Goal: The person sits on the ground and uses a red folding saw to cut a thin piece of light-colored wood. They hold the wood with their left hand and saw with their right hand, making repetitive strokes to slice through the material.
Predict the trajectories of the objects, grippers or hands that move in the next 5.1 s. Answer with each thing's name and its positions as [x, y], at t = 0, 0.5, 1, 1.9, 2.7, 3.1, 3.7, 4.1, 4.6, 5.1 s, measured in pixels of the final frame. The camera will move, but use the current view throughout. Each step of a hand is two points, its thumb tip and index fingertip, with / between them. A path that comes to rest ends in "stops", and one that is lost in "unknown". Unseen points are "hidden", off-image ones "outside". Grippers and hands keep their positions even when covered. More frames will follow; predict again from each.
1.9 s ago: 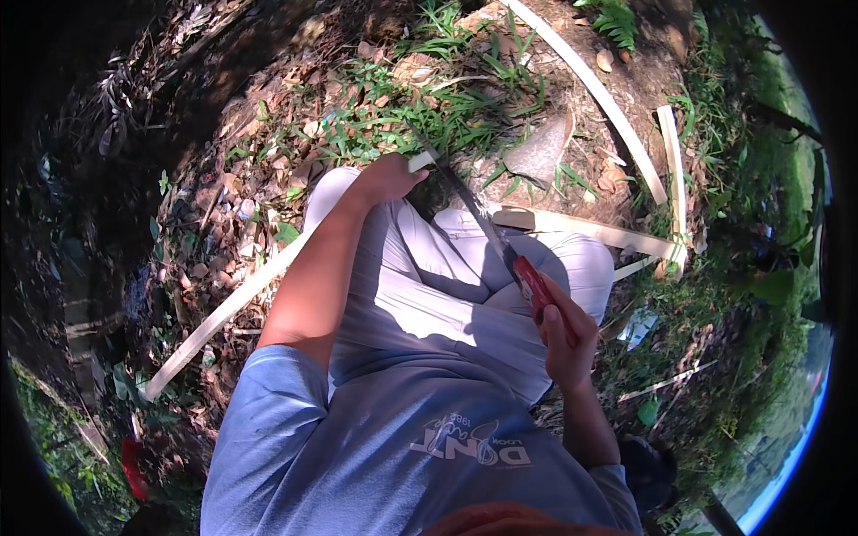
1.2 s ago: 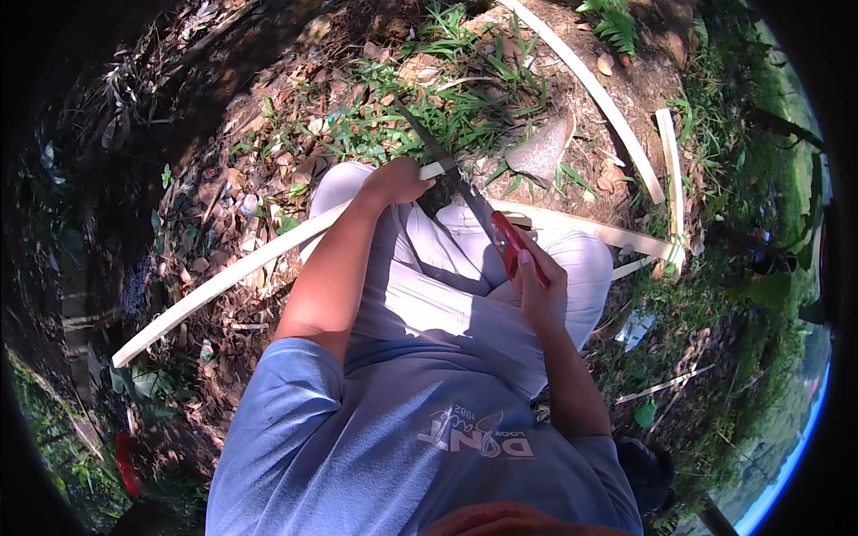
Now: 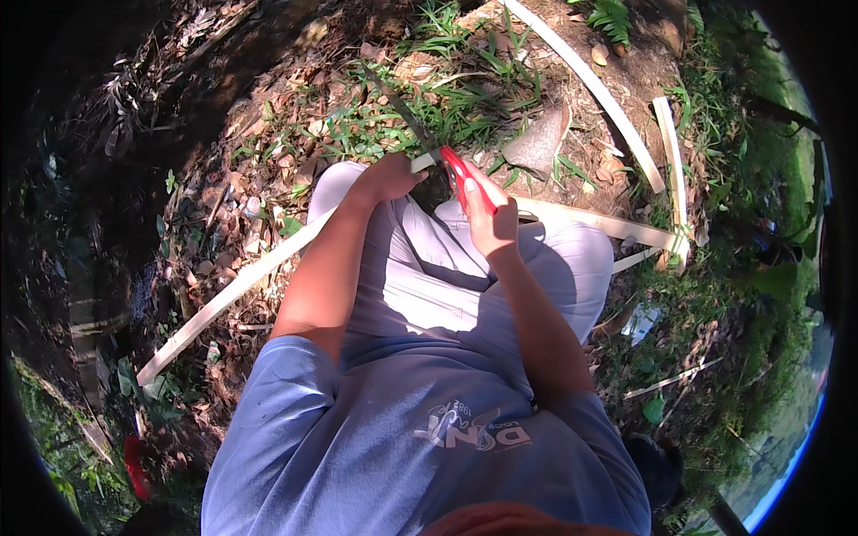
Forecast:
red-handled saw: [440, 151] [490, 226] [474, 198] [561, 178] [545, 200] [477, 174] [425, 136] [425, 141] [429, 148] [438, 165]
long light-colored wood strip: [272, 261] [272, 263] [280, 254] [292, 257] [284, 281] [298, 260] [271, 264] [270, 259] [274, 256] [272, 251]
left hand: [426, 176]/[403, 180] [408, 179]/[399, 178] [415, 177]/[397, 177] [420, 181]/[403, 179] [408, 167]/[392, 155] [411, 165]/[392, 160] [408, 181]/[404, 179] stops
right hand: [467, 183]/[465, 167] [534, 282]/[531, 257] [507, 247]/[506, 228] [604, 246]/[596, 220] [574, 272]/[579, 241] [525, 233]/[525, 204] [449, 152]/[449, 140] [447, 152]/[446, 143] [456, 159]/[453, 150] [471, 184]/[468, 172]

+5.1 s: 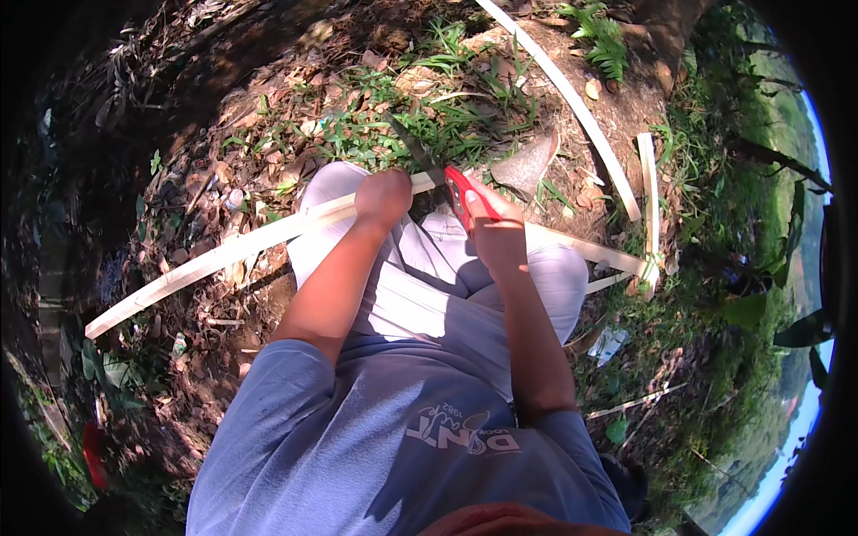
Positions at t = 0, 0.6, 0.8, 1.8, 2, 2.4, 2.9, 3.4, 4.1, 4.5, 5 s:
red-handled saw: [437, 174] [433, 167] [419, 153] [451, 185] [455, 183] [439, 149] [452, 135] [442, 146] [427, 150] [419, 161] [435, 169]
long light-colored wood strip: [257, 240] [255, 243] [247, 245] [257, 252] [257, 251] [263, 246] [270, 246] [281, 253] [271, 257] [245, 245] [254, 210]
left hand: [400, 183]/[395, 184] [395, 187]/[391, 186] [395, 190]/[390, 188] [392, 188]/[386, 186] [397, 190]/[386, 185] [426, 187]/[394, 185] [424, 179]/[416, 179] [419, 205]/[410, 201] [414, 194]/[408, 194] [408, 196]/[401, 196] [407, 199]/[404, 200]
right hand: [467, 195]/[464, 184] [456, 185]/[455, 176] [434, 160]/[434, 153] [484, 209]/[480, 198] [494, 204]/[487, 193] [466, 167]/[465, 154] [482, 170]/[480, 153] [474, 187]/[477, 164] [453, 189]/[457, 165] [440, 167]/[436, 159] [456, 171]/[450, 165]

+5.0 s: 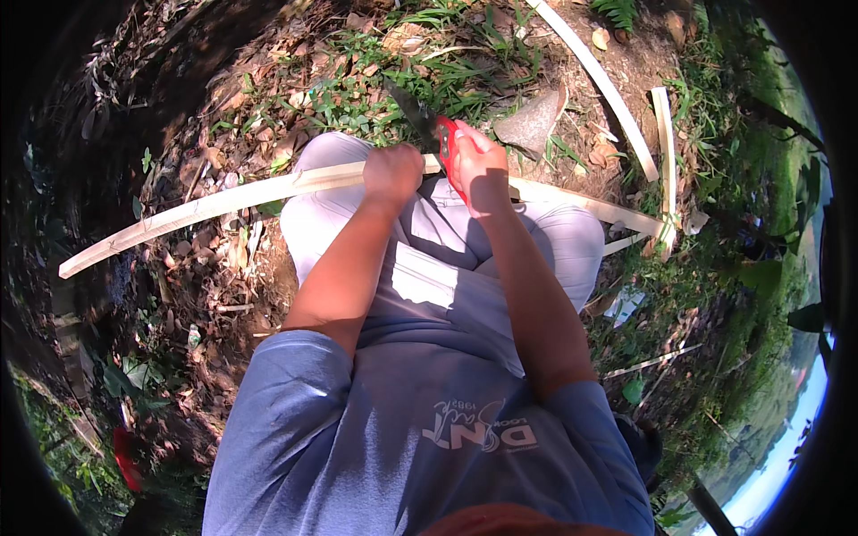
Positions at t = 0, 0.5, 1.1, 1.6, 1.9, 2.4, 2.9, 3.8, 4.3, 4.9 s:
red-handled saw: [433, 131] [434, 139] [474, 195] [453, 162] [540, 245] [576, 232] [579, 234] [568, 219] [498, 140] [503, 180]
long light-colored wood strip: [245, 196] [245, 198] [249, 219] [248, 213] [256, 220] [274, 218] [350, 128] [389, 238] [285, 303] [281, 302]
left hand: [407, 165]/[403, 166] [406, 158]/[400, 160] [402, 155]/[394, 156] [399, 153]/[393, 156] [403, 148]/[393, 146] [370, 135]/[349, 135] [356, 124]/[347, 168] [486, 167]/[471, 195] [488, 212]/[474, 206] [478, 206]/[470, 206]
right hand: [457, 133]/[451, 126] [456, 150]/[456, 136] [516, 235]/[511, 212] [482, 177]/[481, 166] [599, 321]/[595, 289] [609, 313]/[608, 283] [610, 322]/[611, 287] [601, 314]/[616, 273] [536, 200]/[542, 170] [532, 239]/[532, 212]

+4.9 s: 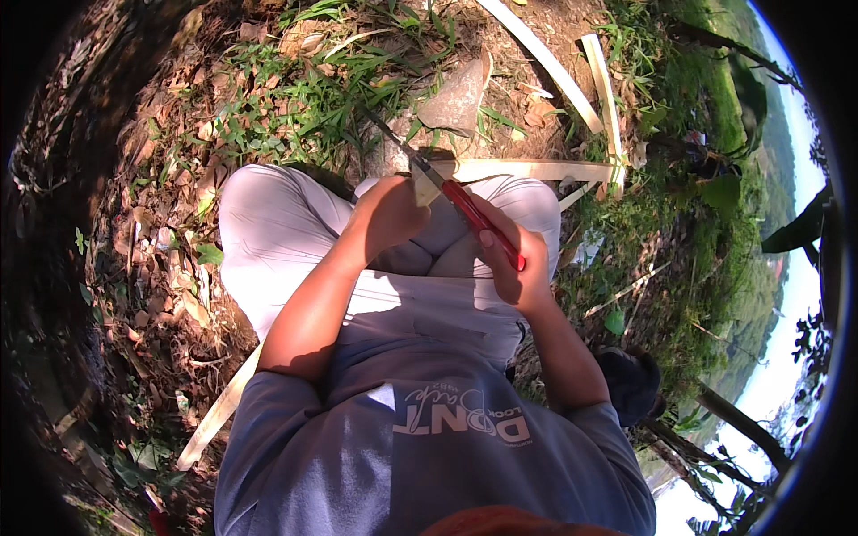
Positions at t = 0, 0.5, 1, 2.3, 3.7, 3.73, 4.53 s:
red-handled saw: [438, 180] [442, 183] [446, 180] [566, 103] [513, 137] [513, 137] [521, 125]
long light-colored wood strip: [251, 368] [249, 377] [250, 376] [490, 49] [327, 165] [327, 165] [334, 162]
left hand: [417, 208]/[408, 208] [424, 204]/[405, 203] [421, 213]/[401, 210] [490, 64]/[473, 56] [449, 115]/[429, 93] [449, 115]/[429, 94] [466, 102]/[440, 83]
right hand: [484, 237]/[478, 206] [496, 246]/[489, 210] [490, 236]/[481, 202] [587, 171]/[589, 147] [546, 199]/[544, 179] [547, 199]/[544, 180] [559, 181]/[554, 163]

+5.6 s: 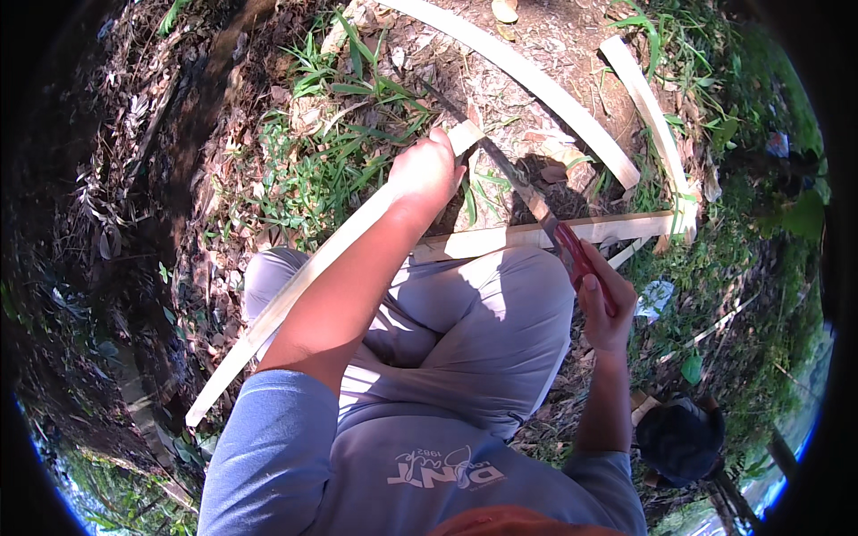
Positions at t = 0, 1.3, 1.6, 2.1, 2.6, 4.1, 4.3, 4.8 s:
red-handled saw: [530, 198] [533, 194] [537, 204] [511, 170] [489, 141] [549, 223] [552, 218] [467, 117]
long light-colored wood strip: [315, 265] [323, 242] [316, 256] [314, 254] [313, 261] [316, 263] [313, 260] [337, 222]
right hand: [583, 272]/[581, 244] [582, 249]/[575, 221] [596, 268]/[589, 240] [561, 226]/[556, 200] [532, 191]/[531, 167] [597, 287]/[594, 259] [600, 287]/[597, 258] [497, 160]/[496, 131]

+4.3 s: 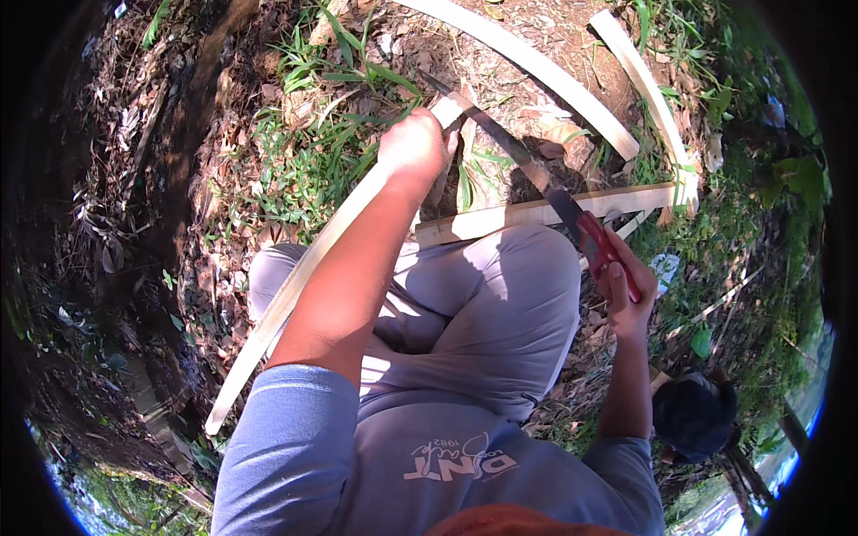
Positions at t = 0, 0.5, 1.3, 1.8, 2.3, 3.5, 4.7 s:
red-handled saw: [554, 194] [461, 98] [461, 121] [525, 207] [489, 162] [510, 195] [516, 196]
long light-colored wood strip: [316, 252] [338, 212] [316, 256] [305, 260] stops
left hand: [456, 140]/[421, 134] [452, 144]/[418, 138] [453, 162]/[417, 160] [451, 157]/[422, 159] [454, 156]/[421, 159] [448, 170]/[418, 164] [443, 169]/[417, 160]
right hand: [607, 261]/[602, 232] [495, 139]/[492, 110] [496, 168]/[490, 143] [576, 266]/[572, 235] [536, 215]/[532, 187] [563, 258]/[559, 230] [566, 259]/[562, 231]

